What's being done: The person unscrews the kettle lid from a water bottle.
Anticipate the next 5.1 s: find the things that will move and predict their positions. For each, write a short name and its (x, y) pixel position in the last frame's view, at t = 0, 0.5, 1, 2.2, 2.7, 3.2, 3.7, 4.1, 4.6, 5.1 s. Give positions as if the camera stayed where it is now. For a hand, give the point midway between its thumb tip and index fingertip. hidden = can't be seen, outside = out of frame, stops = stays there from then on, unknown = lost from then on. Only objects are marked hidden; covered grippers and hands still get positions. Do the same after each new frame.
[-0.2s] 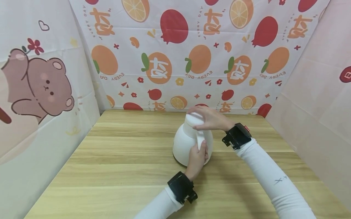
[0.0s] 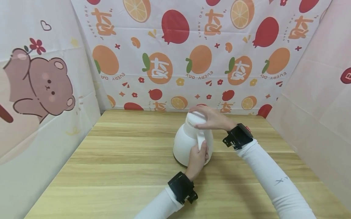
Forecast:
white kettle lid: (196, 118) (206, 108) (223, 113) (233, 133) (235, 138) (236, 141) (233, 145) stops
right hand: (183, 119) (197, 105) (217, 106) (230, 124) (231, 132) (233, 136) (231, 139) (233, 142) (234, 143) (236, 144)

